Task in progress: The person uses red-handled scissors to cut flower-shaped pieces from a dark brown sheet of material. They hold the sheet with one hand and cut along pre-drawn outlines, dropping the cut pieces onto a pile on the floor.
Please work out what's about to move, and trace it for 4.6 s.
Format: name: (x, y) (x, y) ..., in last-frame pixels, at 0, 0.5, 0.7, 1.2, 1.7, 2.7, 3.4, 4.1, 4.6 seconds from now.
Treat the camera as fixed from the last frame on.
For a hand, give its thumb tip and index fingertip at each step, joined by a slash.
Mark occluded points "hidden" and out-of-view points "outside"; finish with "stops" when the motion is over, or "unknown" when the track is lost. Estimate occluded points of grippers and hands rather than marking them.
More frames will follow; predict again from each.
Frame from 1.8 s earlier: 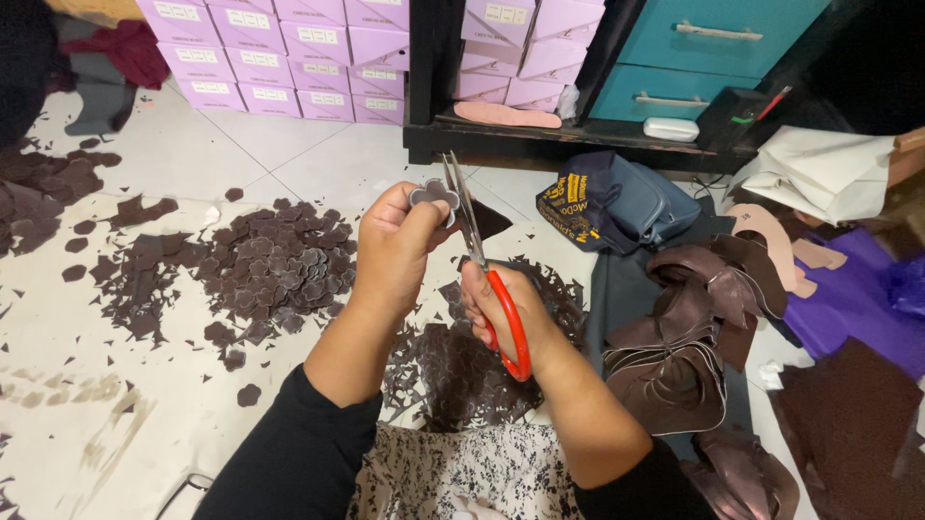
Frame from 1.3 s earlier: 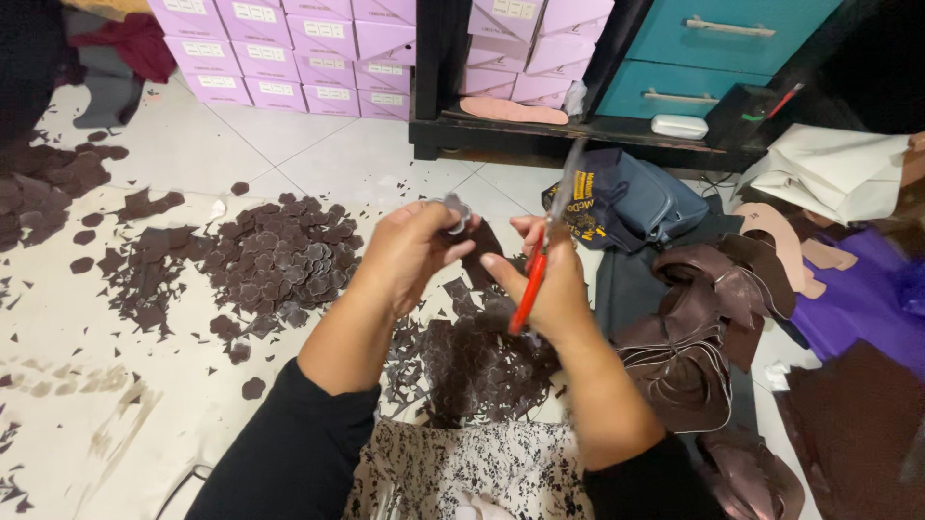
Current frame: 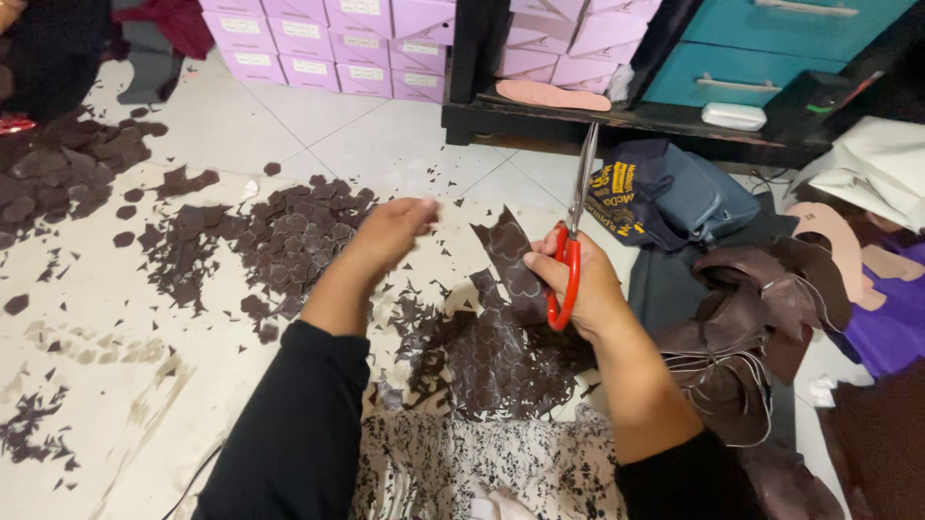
red-handled scissors: (572, 231) (578, 232) (588, 233) (600, 231) (537, 256) (526, 264) stops
dark brown sheet with flower outlines: (512, 263) (506, 240) (515, 238) (504, 216) (455, 177) (456, 174) (454, 172) (444, 160) (445, 152)
left hand: (434, 199)/(442, 209) (500, 218)/(505, 241) (487, 209)/(507, 220) (511, 230)/(507, 237) (488, 202)/(487, 200) (502, 201)/(492, 201) (500, 197)/(490, 199) (487, 195)/(482, 190) (482, 197)/(478, 186)
right hand: (531, 260)/(547, 253) (529, 253)/(550, 249) (538, 251)/(558, 245) (547, 245)/(569, 242) (499, 268)/(515, 275) (506, 269)/(500, 280) (514, 259)/(512, 293) (511, 266)/(520, 301) (507, 268)/(521, 300)

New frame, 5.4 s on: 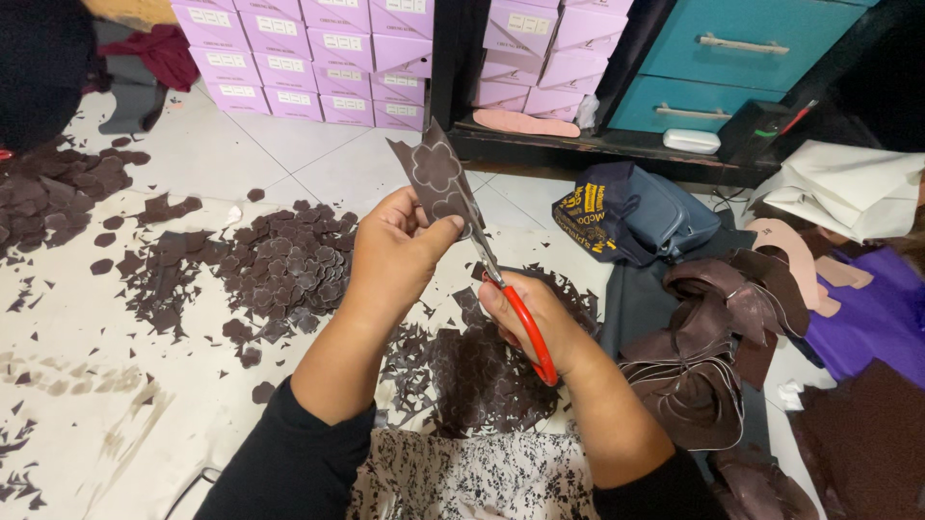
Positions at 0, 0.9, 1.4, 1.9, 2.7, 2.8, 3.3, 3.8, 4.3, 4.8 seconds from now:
dark brown sheet with flower outlines: (437, 175) (443, 199) (440, 203) (426, 196) (427, 186) (427, 186) (428, 172) (451, 175) (454, 179) (460, 182)
left hand: (458, 219)/(454, 208) (479, 222)/(472, 215) (477, 223)/(468, 211) (460, 214)/(454, 213) (459, 215)/(455, 208) (456, 216)/(452, 207) (459, 214)/(449, 211) (467, 222)/(465, 206) (468, 227)/(465, 214) (470, 228)/(467, 213)
right hand: (484, 286)/(492, 311) (494, 270)/(493, 303) (490, 271)/(491, 305) (482, 276)/(489, 312) (486, 276)/(496, 313) (485, 276)/(496, 314) (485, 275)/(494, 314) (474, 287)/(477, 310) stops

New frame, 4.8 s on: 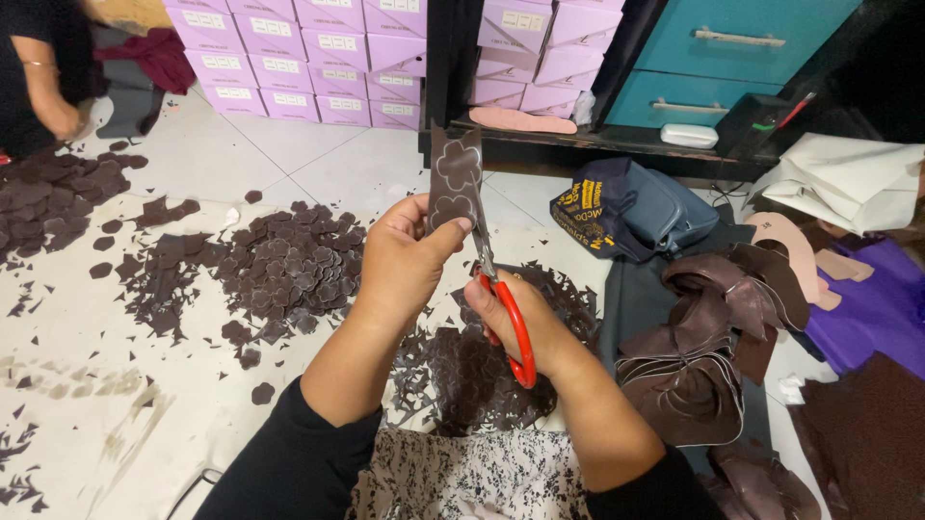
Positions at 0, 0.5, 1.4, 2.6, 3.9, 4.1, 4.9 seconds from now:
left hand: (467, 223)/(463, 208) (466, 220)/(462, 205) (466, 221)/(460, 208) (459, 222)/(454, 190) (463, 218)/(459, 221) (468, 221)/(463, 228) (457, 215)/(458, 222)
right hand: (472, 285)/(477, 309) (477, 279)/(484, 309) (478, 278)/(483, 310) (477, 284)/(495, 317) (489, 277)/(496, 312) (489, 274)/(492, 308) (482, 278)/(498, 314)

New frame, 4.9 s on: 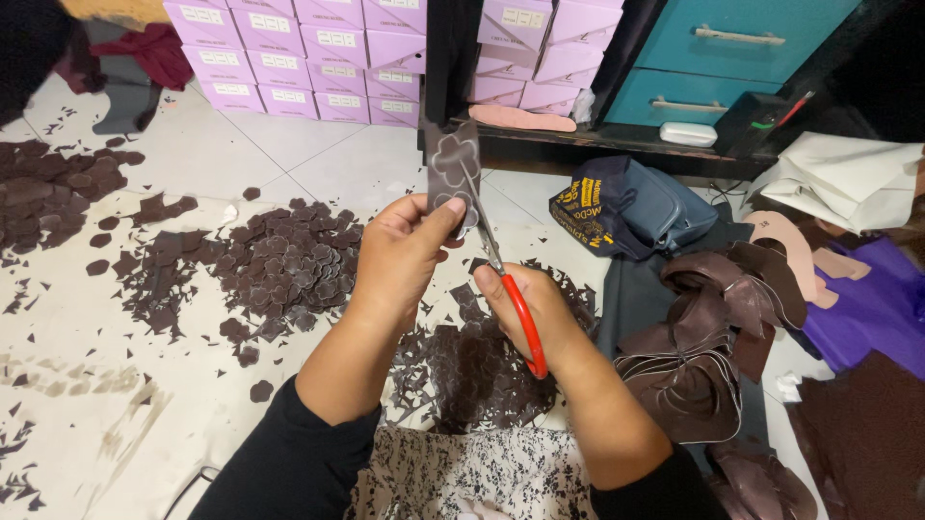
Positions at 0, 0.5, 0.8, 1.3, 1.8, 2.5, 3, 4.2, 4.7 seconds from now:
dark brown sheet with flower outlines: (452, 173) (463, 176) (476, 176) (475, 174) (476, 175) (492, 185) (488, 185) (486, 201) (472, 217)
left hand: (456, 207)/(457, 214) (460, 214)/(462, 220) (470, 213)/(474, 221) (465, 216)/(466, 226) (457, 214)/(457, 221) (466, 210)/(471, 212) (461, 206)/(466, 208) (455, 209)/(460, 218) (444, 216)/(443, 221)
right hand: (481, 271)/(497, 307) (479, 276)/(494, 309) (495, 259)/(496, 299) (493, 267)/(500, 304) (492, 270)/(503, 306) (492, 267)/(497, 305) (492, 269)/(503, 305) (488, 272)/(498, 307) (479, 284)/(498, 313)

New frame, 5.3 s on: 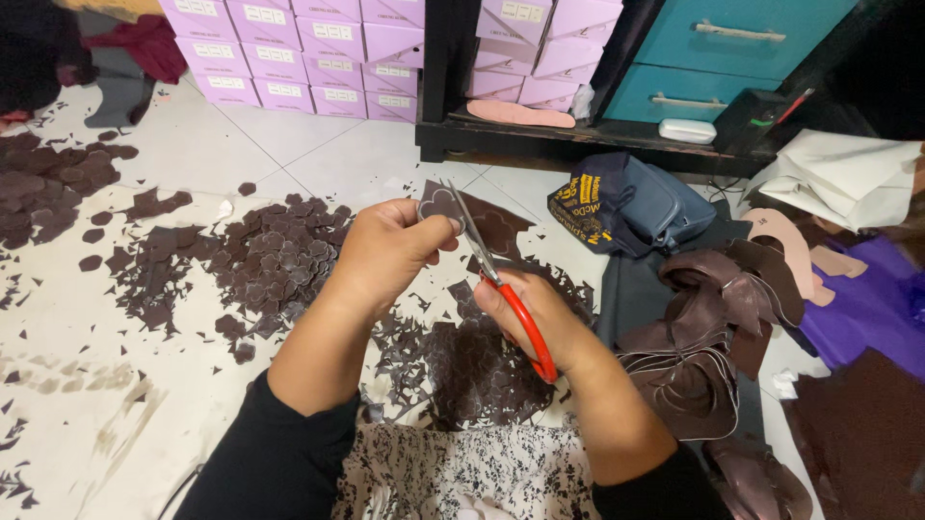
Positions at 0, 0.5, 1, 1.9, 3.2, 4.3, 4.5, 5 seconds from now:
dark brown sheet with flower outlines: (478, 220) (461, 227) (464, 223) (493, 217) (498, 196) (482, 210) stops
left hand: (452, 224)/(453, 235) (436, 227)/(435, 242) (439, 222)/(443, 225) (462, 225)/(458, 221) (466, 220)/(453, 223) (447, 203)/(443, 202) stops
right hand: (478, 287)/(488, 310) (472, 294)/(490, 318) (472, 291)/(487, 316) (489, 277)/(491, 309) (487, 268)/(494, 304) stops

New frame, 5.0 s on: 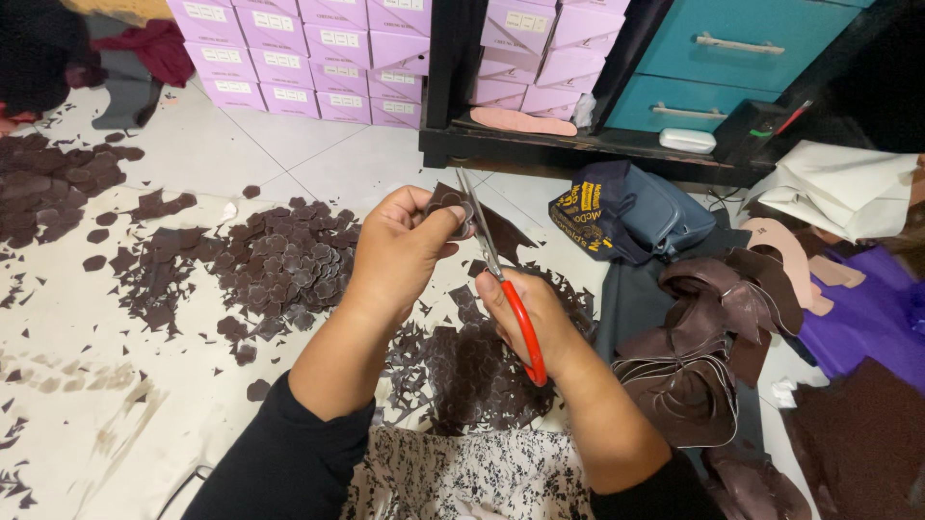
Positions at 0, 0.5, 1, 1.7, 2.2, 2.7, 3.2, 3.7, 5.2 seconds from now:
dark brown sheet with flower outlines: (480, 221) (468, 208) (469, 217) (458, 220) (458, 223) (459, 222) (478, 219) (475, 219) (468, 226)
left hand: (457, 210)/(451, 210) (457, 209)/(447, 198) (464, 218)/(453, 208) (450, 213)/(439, 203) (454, 220)/(435, 200) (454, 217)/(446, 210) (470, 226)/(461, 227) (474, 223)/(465, 230) (463, 220)/(460, 231)

